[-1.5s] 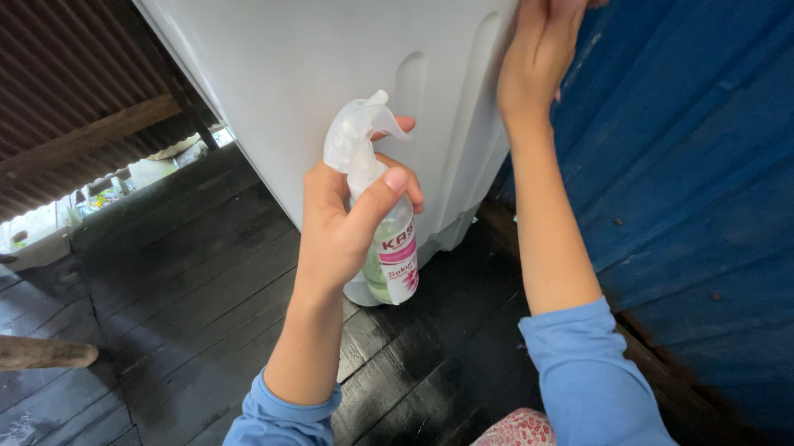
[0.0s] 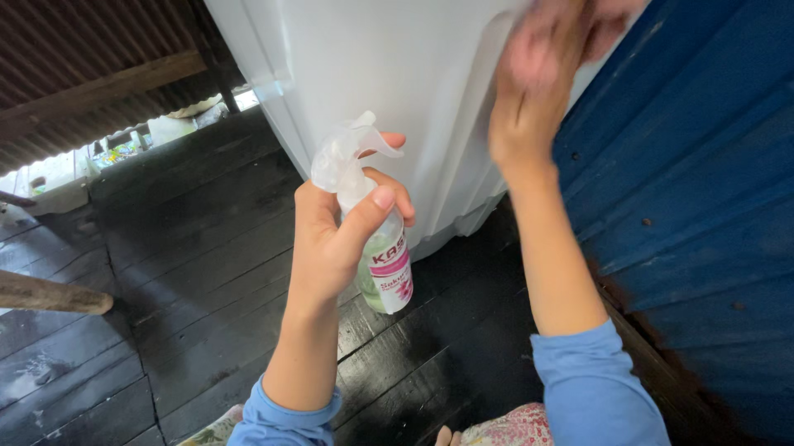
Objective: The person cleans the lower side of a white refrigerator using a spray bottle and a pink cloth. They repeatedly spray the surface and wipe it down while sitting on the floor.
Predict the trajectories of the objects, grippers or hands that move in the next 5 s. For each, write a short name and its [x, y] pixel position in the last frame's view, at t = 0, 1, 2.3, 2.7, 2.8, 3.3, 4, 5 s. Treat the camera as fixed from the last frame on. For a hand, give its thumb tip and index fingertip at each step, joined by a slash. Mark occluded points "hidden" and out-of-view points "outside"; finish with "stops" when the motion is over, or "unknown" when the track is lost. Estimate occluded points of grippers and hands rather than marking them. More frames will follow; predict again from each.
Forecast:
clear spray bottle with pink label: [372, 225] [325, 225] [260, 248] [242, 261] [239, 261] [243, 272] [249, 273] [265, 268]
pink cloth: [564, 35] [434, 157] [383, 112] [361, 217] [377, 229] [399, 164] [362, 241] [382, 253]
left hand: [391, 193]/[396, 143] [334, 187]/[338, 135] [250, 219]/[260, 171] [235, 233]/[243, 190] [231, 235]/[239, 193] [243, 245]/[252, 204] [255, 246]/[260, 207] [271, 241]/[277, 209]
right hand: [494, 84]/[523, 36] [385, 177]/[381, 142] [346, 143]/[329, 101] [336, 206]/[307, 208] [348, 241]/[329, 231] [388, 186]/[394, 182] [349, 252]/[335, 230] [373, 265]/[365, 249]

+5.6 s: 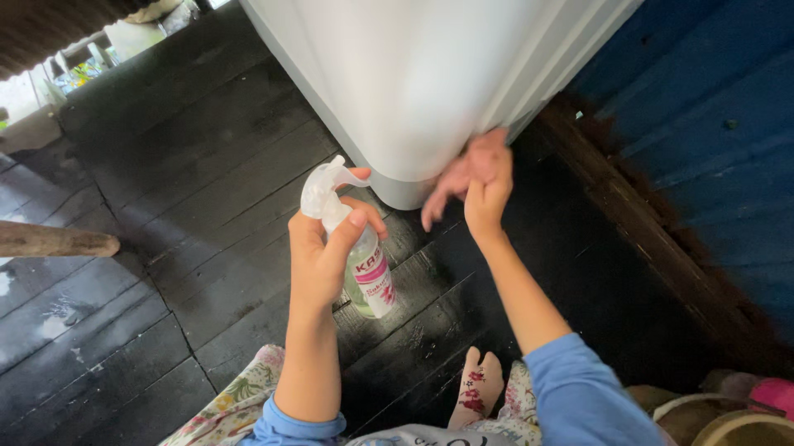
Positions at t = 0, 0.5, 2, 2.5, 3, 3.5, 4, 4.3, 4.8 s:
clear spray bottle with pink label: [352, 243] [356, 248] [394, 236] [401, 234] [403, 235] [419, 231] [413, 233] [417, 227] [420, 231]
pink cloth: [465, 171] [453, 176] [476, 151] [440, 176] [474, 152] [503, 133] [471, 162] [505, 127] [484, 150]
left hand: [362, 211]/[362, 174] [370, 215]/[372, 181] [410, 213]/[409, 186] [418, 213]/[416, 185] [421, 215]/[420, 186] [441, 209]/[440, 187] [434, 212]/[432, 190] [439, 210]/[437, 186] [441, 215]/[438, 194]
right hand: [475, 165]/[484, 144] [451, 171]/[464, 158] [453, 167]/[476, 152] [427, 185]/[452, 165] [469, 153]/[482, 144] [491, 141]/[520, 122] [481, 154]/[491, 140] [523, 114]/[532, 93] [505, 143]/[497, 135]

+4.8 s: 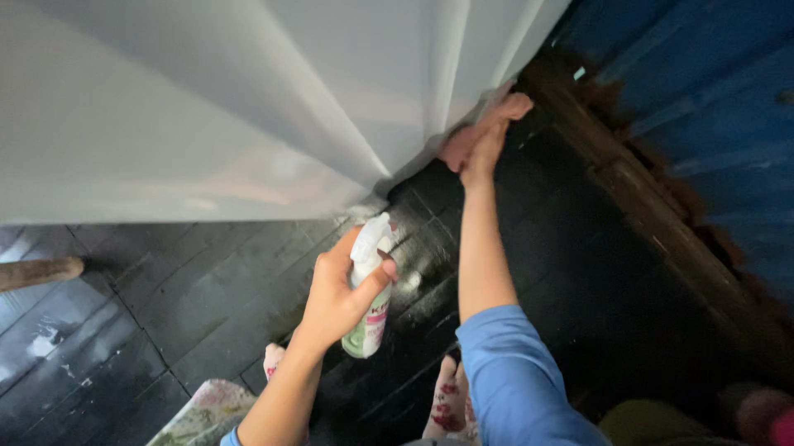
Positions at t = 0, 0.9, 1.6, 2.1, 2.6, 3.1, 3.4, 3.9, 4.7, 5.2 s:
clear spray bottle with pink label: [367, 287] [362, 270] [343, 287] [301, 290] [292, 292] [267, 283] [273, 286] [287, 282] [300, 292] [305, 292]
pink cloth: [481, 128] [442, 161] [410, 191] [361, 214] [375, 214] [326, 211] [361, 213] [369, 200] [396, 194] [388, 199]
left hand: [392, 265]/[390, 235] [387, 245]/[375, 213] [361, 259]/[350, 249] [311, 260]/[295, 236] [301, 263]/[284, 240] [270, 253]/[254, 229] [277, 258]/[260, 234] [293, 255]/[277, 230] [309, 265]/[294, 236] [316, 268]/[302, 237]
right hand: [504, 119]/[497, 106] [434, 167]/[430, 163] [395, 209]/[410, 187] [344, 221]/[366, 202] [364, 215]/[357, 211] [324, 206]/[314, 197] [354, 205]/[352, 193] [351, 216]/[371, 195] [379, 212]/[398, 180] [370, 213]/[388, 198]

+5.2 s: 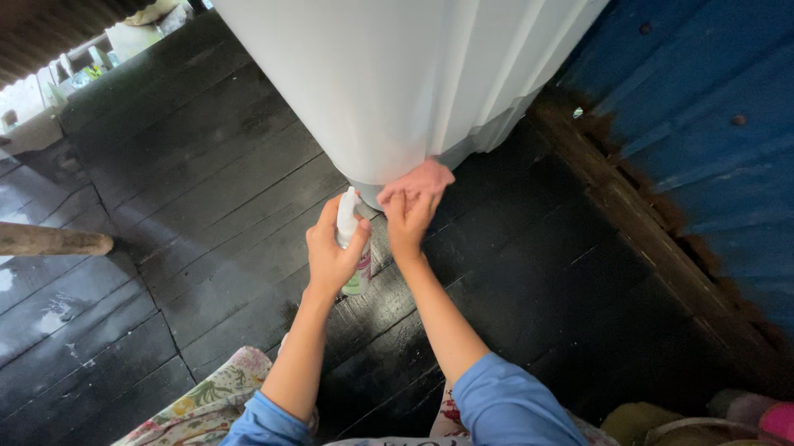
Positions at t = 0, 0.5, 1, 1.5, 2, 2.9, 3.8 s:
clear spray bottle with pink label: [354, 243] [347, 241] [353, 237] [352, 224] [351, 218] [358, 212] [371, 216]
pink cloth: [417, 182] [423, 152] [429, 133] [421, 142] [467, 31] [463, 47] outside
left hand: [365, 221]/[355, 195] [359, 214]/[348, 187] [365, 207]/[352, 175] [363, 200]/[348, 163] [360, 196]/[346, 156] [371, 192]/[355, 145] [390, 198]/[378, 145]
right hand: [400, 193]/[417, 182] [388, 172]/[406, 148] [387, 157]/[411, 122] [380, 163]/[404, 119] [392, 91]/[423, 21] [403, 104]/[443, 34] outside

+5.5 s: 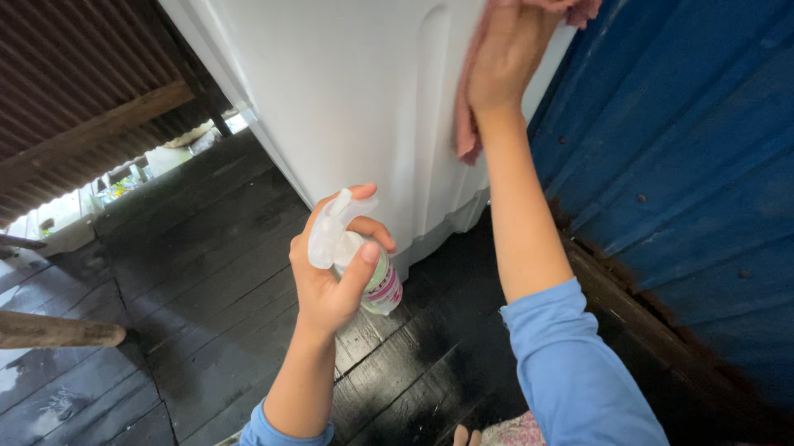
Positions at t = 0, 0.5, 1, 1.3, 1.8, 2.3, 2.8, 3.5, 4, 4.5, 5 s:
clear spray bottle with pink label: [360, 258] [366, 259] [361, 258] [361, 263] [355, 270] [355, 267] [354, 273] [360, 273] [357, 275] [337, 278] [288, 293]
pink cloth: hidden [444, 58] [456, 78] [463, 89] [510, 57] [470, 160] [520, 115] [434, 215] [450, 193] [399, 222] [370, 252]
left hand: [377, 244]/[368, 191] [382, 245]/[375, 193] [375, 246]/[369, 194] [377, 249]/[370, 199] [372, 256]/[364, 206] [371, 256]/[366, 207] [371, 262]/[364, 214] [377, 263]/[372, 219] [375, 265]/[367, 221] [353, 267]/[344, 225] [300, 275]/[288, 234]

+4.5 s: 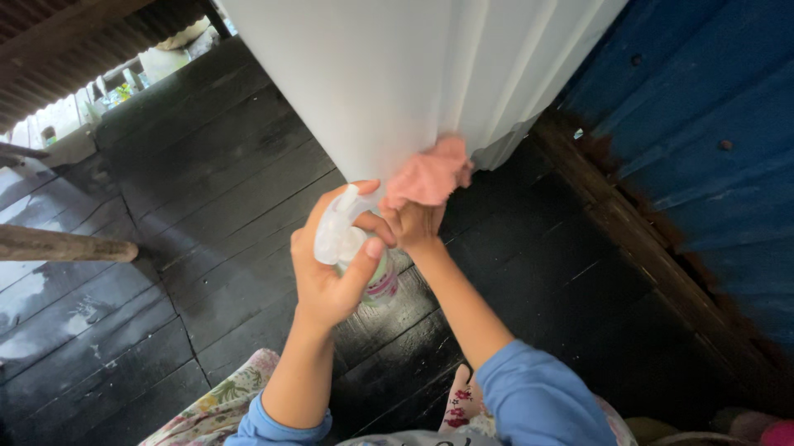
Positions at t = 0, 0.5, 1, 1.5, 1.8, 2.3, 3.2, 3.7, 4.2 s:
clear spray bottle with pink label: [360, 248] [304, 262] [278, 273] [276, 271] [278, 273] [275, 277] [289, 271] stops
pink cloth: [428, 175] [394, 206] [421, 130] [413, 193] [414, 144] [403, 204] [404, 169] [393, 158] [389, 211]
left hand: [379, 237]/[370, 185] [317, 243]/[303, 193] [289, 251]/[272, 205] [289, 244]/[271, 201] [291, 245]/[273, 205] [283, 250]/[265, 209] [301, 245]/[282, 206] [305, 246]/[286, 210] [297, 247]/[276, 208]
right hand: [382, 203]/[391, 187] [361, 216]/[372, 192] [348, 153]/[381, 134] [407, 211]/[394, 198] [383, 174]/[375, 149] [394, 214]/[377, 190] [378, 187]/[371, 162] [353, 178]/[333, 153] [375, 246]/[356, 209]

